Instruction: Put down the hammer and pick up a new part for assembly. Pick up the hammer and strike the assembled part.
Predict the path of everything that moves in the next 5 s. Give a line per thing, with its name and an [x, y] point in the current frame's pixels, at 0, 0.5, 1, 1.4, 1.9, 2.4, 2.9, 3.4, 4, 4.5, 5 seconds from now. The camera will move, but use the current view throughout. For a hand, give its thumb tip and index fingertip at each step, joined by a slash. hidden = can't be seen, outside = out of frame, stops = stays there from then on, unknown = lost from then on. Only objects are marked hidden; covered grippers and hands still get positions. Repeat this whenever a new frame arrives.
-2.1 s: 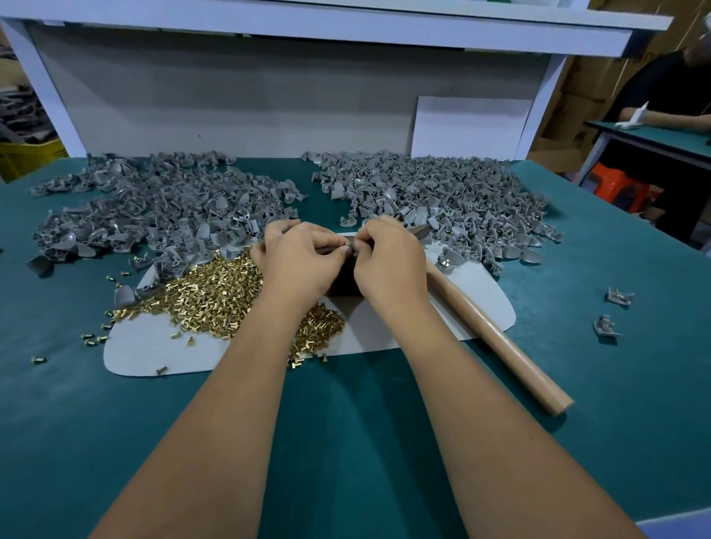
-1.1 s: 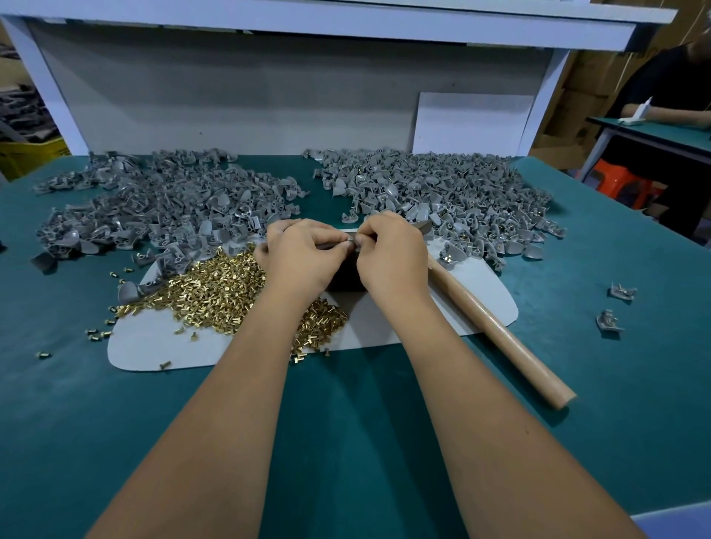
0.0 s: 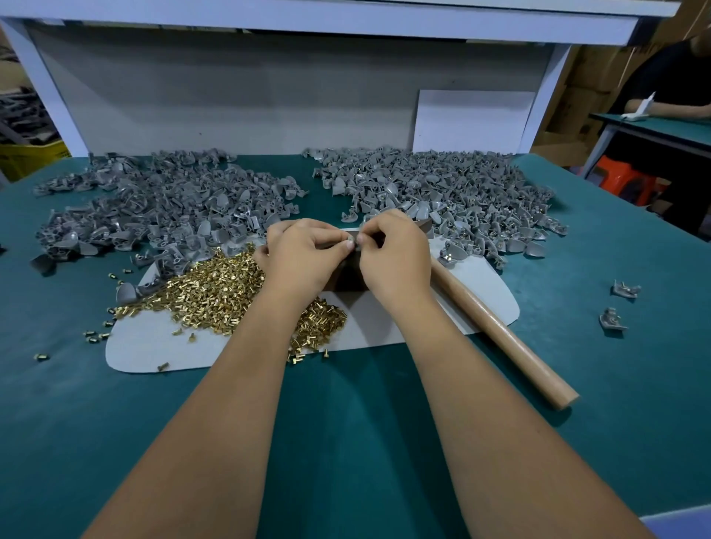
wooden-handled hammer: [481, 316] [481, 316] [481, 316] [481, 316] [432, 261] [463, 245] [484, 238] [474, 262] [480, 234] [465, 278] [474, 252]
right hand: [364, 232]/[358, 240] [362, 231]/[359, 240] [358, 231]/[359, 239] [362, 233]/[358, 240] [438, 263]/[457, 277] [446, 234]/[458, 234] [447, 224]/[435, 177] [431, 239]/[411, 194] [449, 222]/[433, 163] [431, 258]/[409, 210] [444, 239]/[429, 184]

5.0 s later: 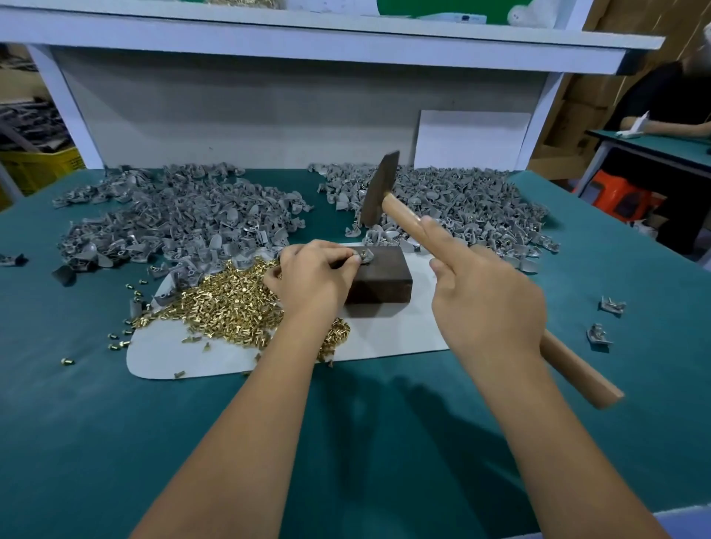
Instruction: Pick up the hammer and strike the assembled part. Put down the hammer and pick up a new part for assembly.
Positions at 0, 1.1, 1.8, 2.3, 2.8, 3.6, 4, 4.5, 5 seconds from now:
wooden-handled hammer: [469, 273] [465, 294] [476, 257] [465, 305] [475, 330] [475, 330] [475, 330] [475, 330] [449, 299]
right hand: [442, 259]/[429, 210] [437, 279]/[421, 224] [457, 242]/[456, 238] [447, 282]/[451, 294] [412, 248]/[404, 256] [377, 247]/[383, 253] [381, 236]/[377, 262] [386, 235]/[385, 265] [446, 298]/[455, 293]

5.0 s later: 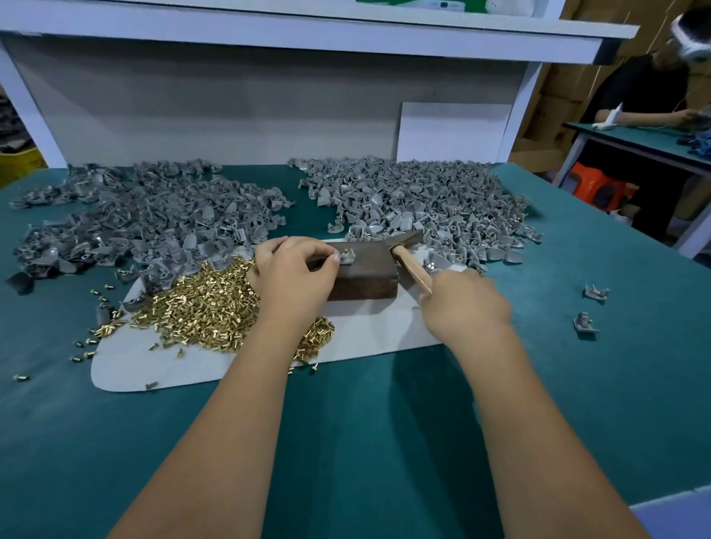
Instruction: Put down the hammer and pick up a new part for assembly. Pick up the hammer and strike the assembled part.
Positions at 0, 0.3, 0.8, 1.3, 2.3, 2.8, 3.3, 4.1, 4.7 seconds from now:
wooden-handled hammer: [435, 293] [458, 286] [445, 298] [458, 298] [445, 297] [456, 313] [473, 337] stops
small grey plastic clip: [345, 257] [346, 257] [344, 257] [346, 258] [344, 242] [356, 232] hidden hidden hidden
left hand: [336, 250]/[339, 257] [335, 252]/[337, 259] [336, 251]/[338, 259] [337, 251]/[340, 263] [335, 240]/[341, 245] [357, 245]/[359, 233] [237, 242]/[238, 213] [277, 263]/[281, 258] [326, 242]/[330, 223]
right hand: [432, 292]/[441, 286] [444, 268]/[459, 263] [421, 279]/[400, 223] [430, 274]/[403, 213] [439, 284]/[443, 285] [359, 241]/[349, 233] [346, 243]/[352, 200] [268, 322]/[264, 325] [376, 231]/[367, 215]

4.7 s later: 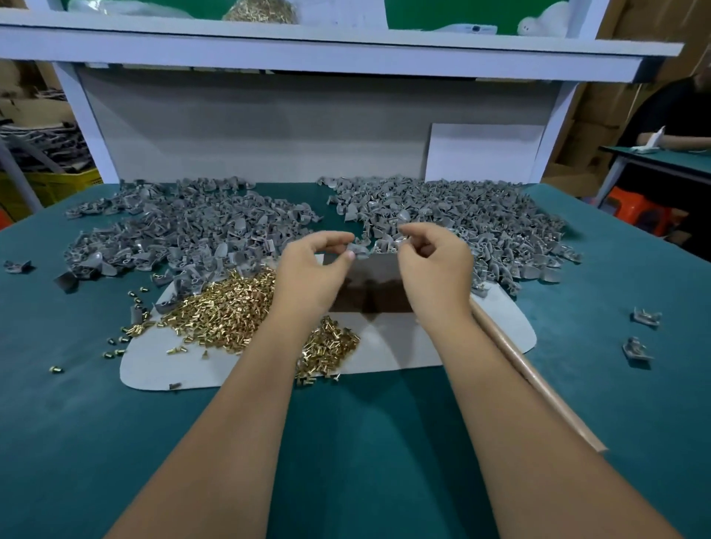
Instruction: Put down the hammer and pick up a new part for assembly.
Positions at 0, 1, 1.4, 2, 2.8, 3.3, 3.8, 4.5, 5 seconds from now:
small grey plastic clip: [357, 250] [375, 261] [373, 267] [374, 266] [370, 266] [371, 264] [373, 265] [377, 265] [371, 265]
left hand: [352, 252]/[357, 233] [366, 263]/[375, 242] [366, 268]/[373, 270] [372, 266]/[373, 268] [370, 266]/[370, 266] [372, 263]/[370, 270] [370, 263]/[370, 269] [366, 261]/[369, 269] [368, 261]/[371, 262]
right hand: [403, 243]/[395, 226] [389, 255]/[381, 231] [381, 261]/[374, 226] [387, 266]/[365, 229] [383, 265]/[365, 237] [375, 260]/[374, 265] [378, 260]/[376, 267] [390, 244]/[378, 255] [375, 257]/[372, 263]

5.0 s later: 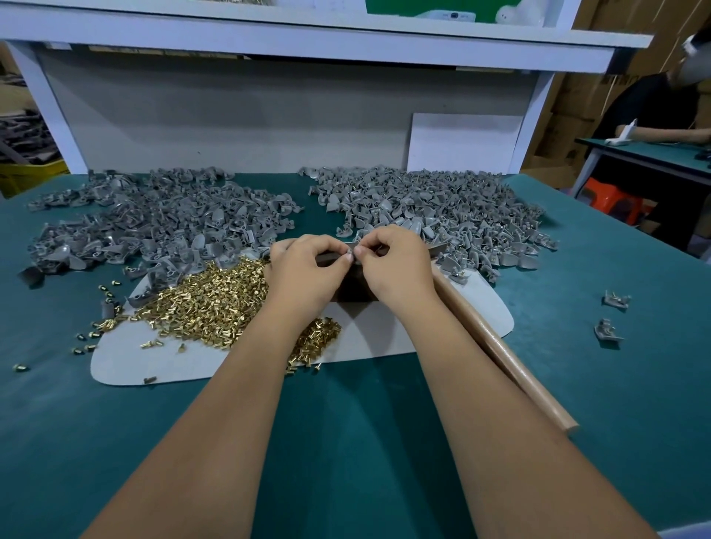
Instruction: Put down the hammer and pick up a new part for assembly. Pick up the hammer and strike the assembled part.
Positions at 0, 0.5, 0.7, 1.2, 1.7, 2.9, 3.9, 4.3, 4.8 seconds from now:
wooden-handled hammer: [487, 335] [487, 335] [455, 294] [497, 275] [467, 297] [482, 316] stops
small grey plastic clip: [352, 253] [355, 256] [355, 255] [351, 256] [347, 265] [360, 266] [360, 266] [353, 258] [353, 256]
small brass rivet: hidden hidden hidden hidden hidden [321, 252] [321, 252] [321, 252] [346, 238]
left hand: [349, 249]/[352, 251] [346, 249]/[347, 259] [348, 249]/[348, 259] [341, 248]/[343, 255] [338, 250]/[342, 253] [260, 214]/[284, 224] [285, 240]/[302, 235] [282, 233]/[292, 230] [298, 232]/[295, 206]
right hand: [357, 246]/[353, 252] [399, 227]/[392, 233] [440, 290]/[442, 286] [472, 250]/[481, 241] [432, 279]/[400, 222] [417, 274]/[410, 246] [380, 271]/[373, 253] [360, 258]/[355, 251] [318, 241]/[320, 243]

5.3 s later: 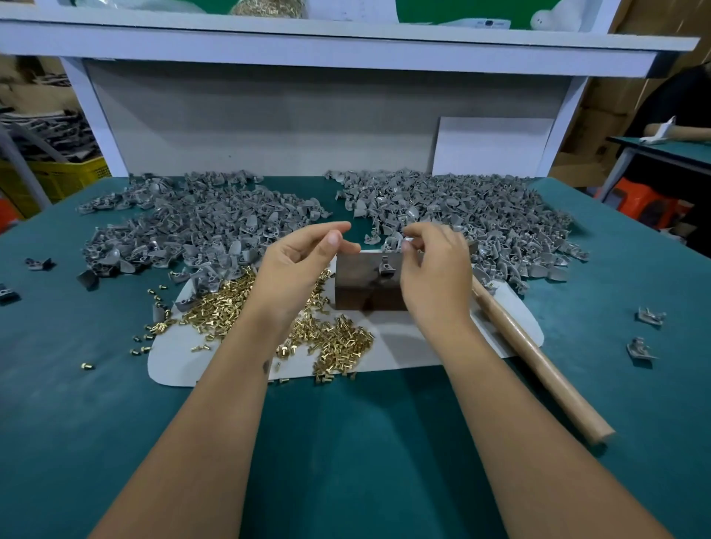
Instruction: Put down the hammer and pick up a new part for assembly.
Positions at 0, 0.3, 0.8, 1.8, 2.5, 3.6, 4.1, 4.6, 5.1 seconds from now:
small brass rivet: [405, 239] [423, 248] [413, 249] [392, 253] hidden hidden hidden hidden hidden
left hand: [342, 232]/[355, 223] [339, 242]/[355, 237] [368, 216]/[384, 231] [368, 243]/[390, 238] [373, 263]/[374, 249] [375, 266]/[377, 263] stops
right hand: [409, 238]/[404, 231] [431, 250]/[422, 246] [417, 251]/[411, 248] [396, 258]/[389, 255] [389, 259]/[383, 257] [385, 258]/[378, 259] [387, 258]/[380, 261] [388, 256]/[379, 254] [384, 258]/[377, 260]

